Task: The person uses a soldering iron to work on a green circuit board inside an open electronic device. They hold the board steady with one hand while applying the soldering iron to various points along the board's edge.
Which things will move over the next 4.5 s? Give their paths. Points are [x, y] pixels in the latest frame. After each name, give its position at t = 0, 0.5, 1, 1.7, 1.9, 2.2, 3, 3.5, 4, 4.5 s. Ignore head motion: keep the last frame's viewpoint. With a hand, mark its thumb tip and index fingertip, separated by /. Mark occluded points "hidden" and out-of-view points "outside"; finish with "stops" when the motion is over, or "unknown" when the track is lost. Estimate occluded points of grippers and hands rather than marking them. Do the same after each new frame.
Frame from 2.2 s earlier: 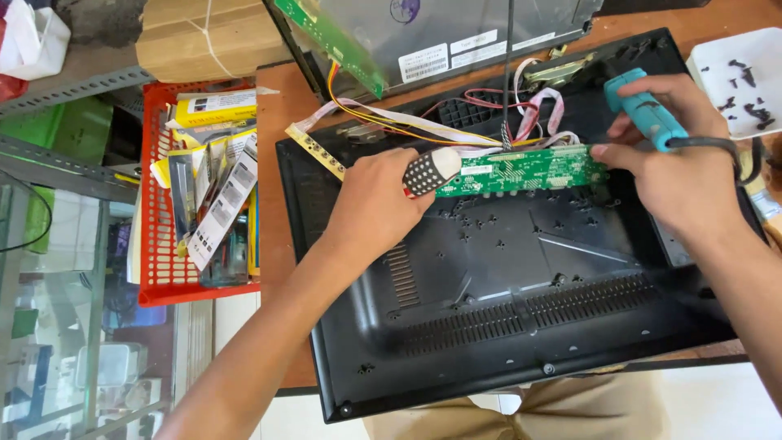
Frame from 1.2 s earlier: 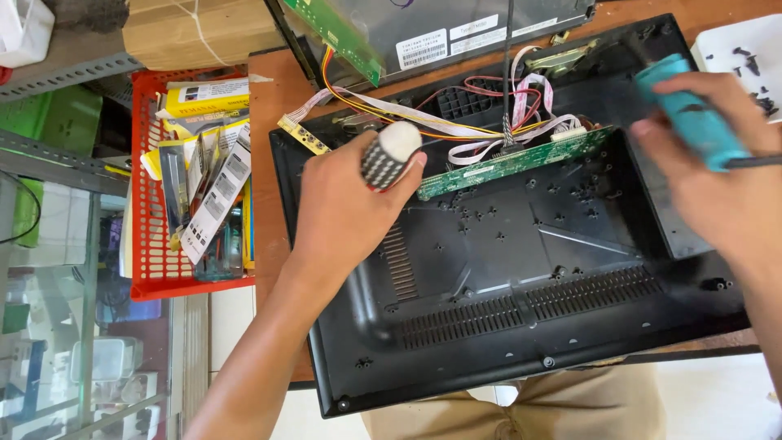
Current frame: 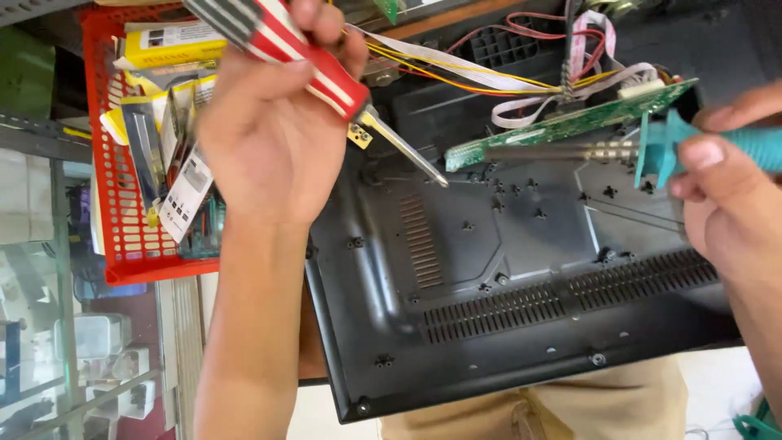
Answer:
teal soldering iron: [684, 148] [668, 201] [614, 282] [596, 298] [592, 296] [583, 292] [584, 302] stops
stars-and-stripes screwdriver: [320, 76] [330, 91] [351, 87] [302, 109] [303, 108] [294, 118] [319, 203] [333, 202] [330, 202] [339, 207]
left hand: [282, 68]/[278, 37] [308, 58]/[324, 27] [325, 63]/[343, 69] [380, 140]/[355, 120] [383, 136]/[355, 120] [383, 139]/[348, 130] [399, 184]/[371, 186] [412, 181]/[388, 188] [423, 184]/[404, 199] [432, 184]/[418, 206]
right hand: [714, 143]/[712, 123] [696, 224]/[674, 214] [597, 295]/[591, 259] [578, 308]/[574, 246] [574, 305]/[569, 240] [565, 300]/[559, 239] [552, 303]/[589, 310] [553, 300]/[600, 312] stops

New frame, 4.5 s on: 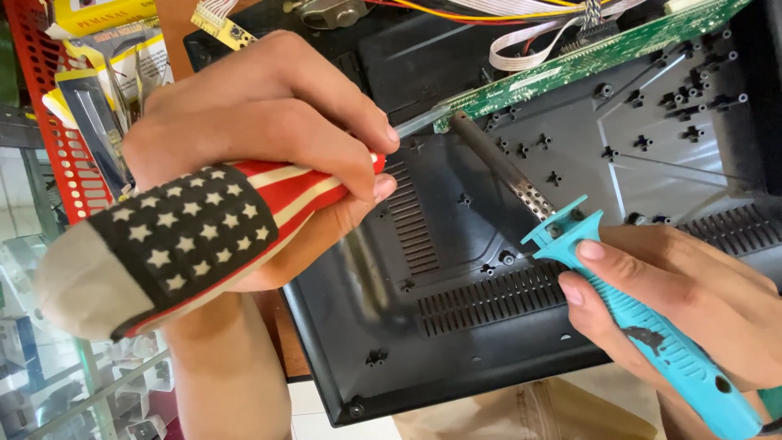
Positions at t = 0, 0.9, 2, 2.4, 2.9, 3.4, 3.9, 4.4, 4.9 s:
teal soldering iron: [607, 280] [608, 275] [610, 273] [612, 267] [604, 267] [602, 262] [612, 264] [677, 264] outside
stars-and-stripes screwdriver: [266, 208] [277, 206] [203, 179] [361, 106] [376, 118] [371, 118] [373, 123] [382, 194] [568, 132]
left hand: [399, 162]/[381, 195] [402, 163]/[383, 195] [370, 155]/[338, 177] [403, 95]/outside [424, 112]/[441, 41] [423, 107]/[441, 34] [419, 113]/[446, 36] [402, 144]/[383, 98] outside
right hand: [565, 277]/[627, 293] [571, 273]/[602, 274] [579, 271]/[569, 207] [580, 278]/[579, 218] [573, 274]/[564, 215] [563, 270]/[601, 264] [573, 260]/[584, 222] [640, 230]/[646, 214] outside

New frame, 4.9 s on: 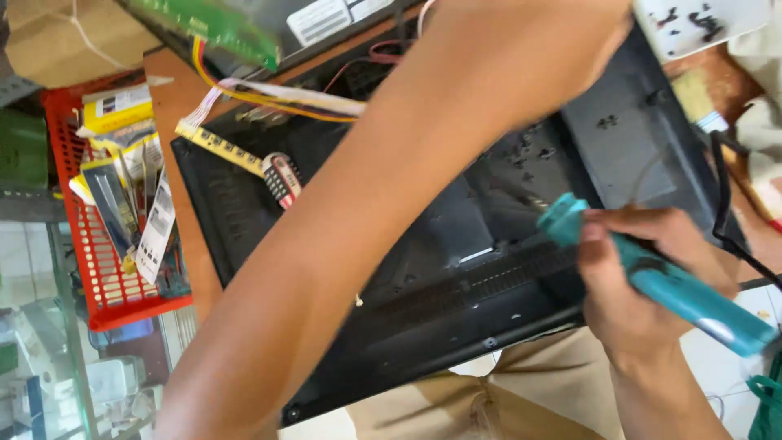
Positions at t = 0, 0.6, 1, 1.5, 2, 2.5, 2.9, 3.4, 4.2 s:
teal soldering iron: [623, 254] [667, 235] [664, 235] [671, 230] [481, 286] [445, 275] [465, 277] [475, 284] [470, 285]
left hand: [406, 90]/[429, 61] [549, 16]/outside [570, 11]/outside [538, 35]/[592, 22] [296, 185]/[306, 177] [280, 214]/[287, 213] [286, 211]/[297, 206] [289, 209]/[301, 208] [290, 207]/[303, 209]
right hand: [582, 222]/[586, 217] [641, 189]/[636, 193] [636, 191]/[628, 197] [639, 192]/[630, 200] [456, 270]/[458, 251] [429, 267]/[436, 246] [453, 280]/[459, 252] [469, 284]/[474, 253] [465, 286]/[472, 259]

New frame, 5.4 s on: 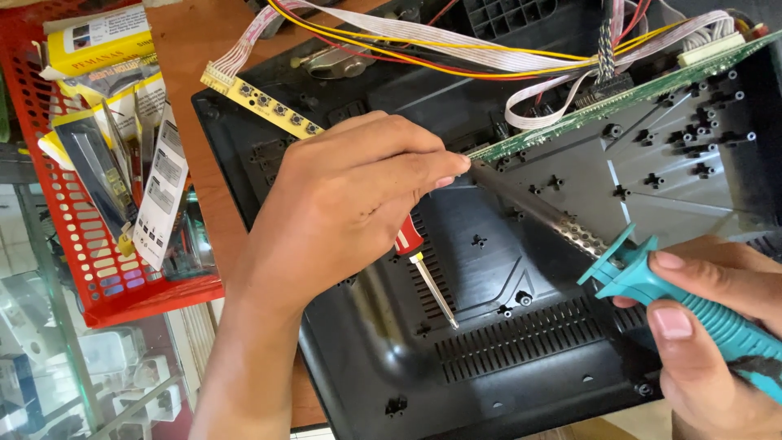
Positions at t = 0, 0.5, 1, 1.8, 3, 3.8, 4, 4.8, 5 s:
left hand: [427, 161]/[460, 170] [434, 163]/[463, 168] [434, 160]/[464, 169] [441, 158]/[467, 167] [446, 154]/[474, 164] [455, 157]/[480, 165] stops
right hand: [664, 295]/[658, 259] [663, 293]/[656, 257] [664, 294]/[659, 258] [665, 295]/[659, 261] [667, 297]/[664, 260] [682, 295]/[675, 256] [677, 299]/[678, 257] [678, 304]/[678, 264] [673, 299]/[674, 260]

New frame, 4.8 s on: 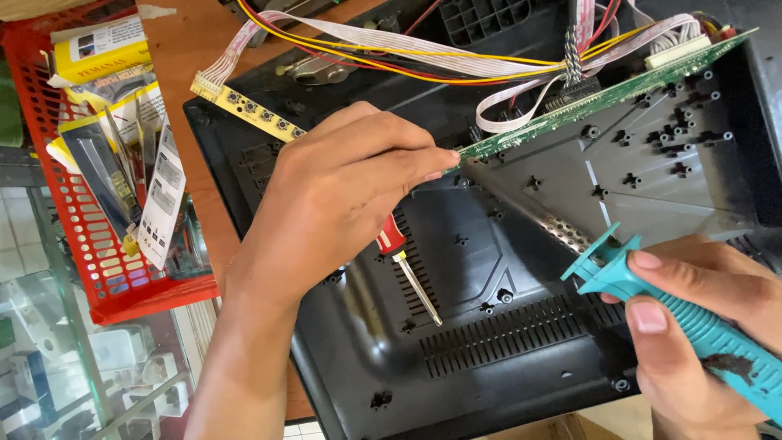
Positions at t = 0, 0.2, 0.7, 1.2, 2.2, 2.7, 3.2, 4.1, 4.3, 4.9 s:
teal soldering iron: [641, 285] [641, 285] [639, 284] [642, 284] [622, 296] [616, 296] stops
left hand: [426, 158]/[450, 164] [430, 158]/[451, 165] [439, 162]/[457, 165] [440, 163]/[460, 163] [411, 206]/[425, 211] [410, 193]/[418, 207] [410, 192]/[416, 203] stops
right hand: [646, 299]/[649, 260] [642, 294]/[645, 256] [639, 294]/[644, 256] [641, 294]/[646, 255] [615, 306]/[605, 255] [608, 313]/[600, 260] [608, 308]/[600, 259] [610, 317]/[597, 252] stops

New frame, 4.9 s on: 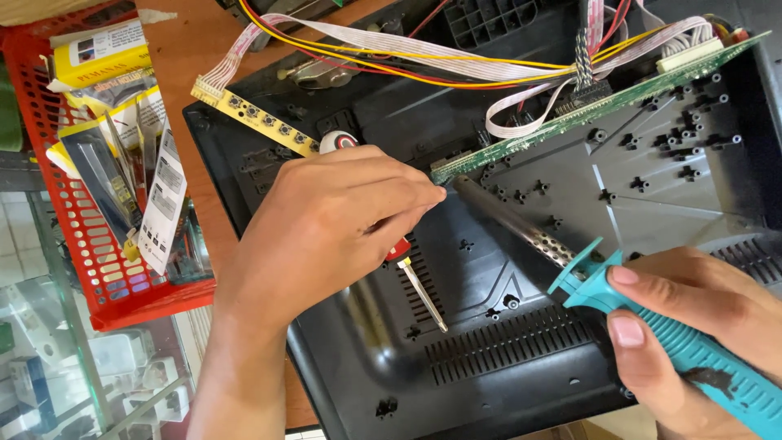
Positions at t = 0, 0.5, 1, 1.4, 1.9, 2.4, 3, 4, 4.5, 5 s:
teal soldering iron: [629, 306] [633, 306] [638, 307] [642, 307] [641, 308] [643, 308] [647, 308] [666, 304] [630, 308] [617, 309]
left hand: [425, 193]/[426, 214] [429, 194]/[431, 205] [434, 191]/[425, 208] [439, 192]/[431, 207] [445, 186]/[416, 221] [442, 183]/[424, 214] [444, 180]/[436, 203] [441, 177]/[452, 189] [407, 207]/[413, 230] [401, 193]/[412, 219]
right hand: [628, 321]/[609, 258] [632, 324]/[616, 253] [633, 321]/[623, 263] [639, 316]/[628, 266] [640, 319]/[630, 270] [639, 320]/[627, 267] [642, 315]/[633, 269] [661, 304]/[655, 272] [618, 318]/[610, 270] [606, 316]/[601, 272]

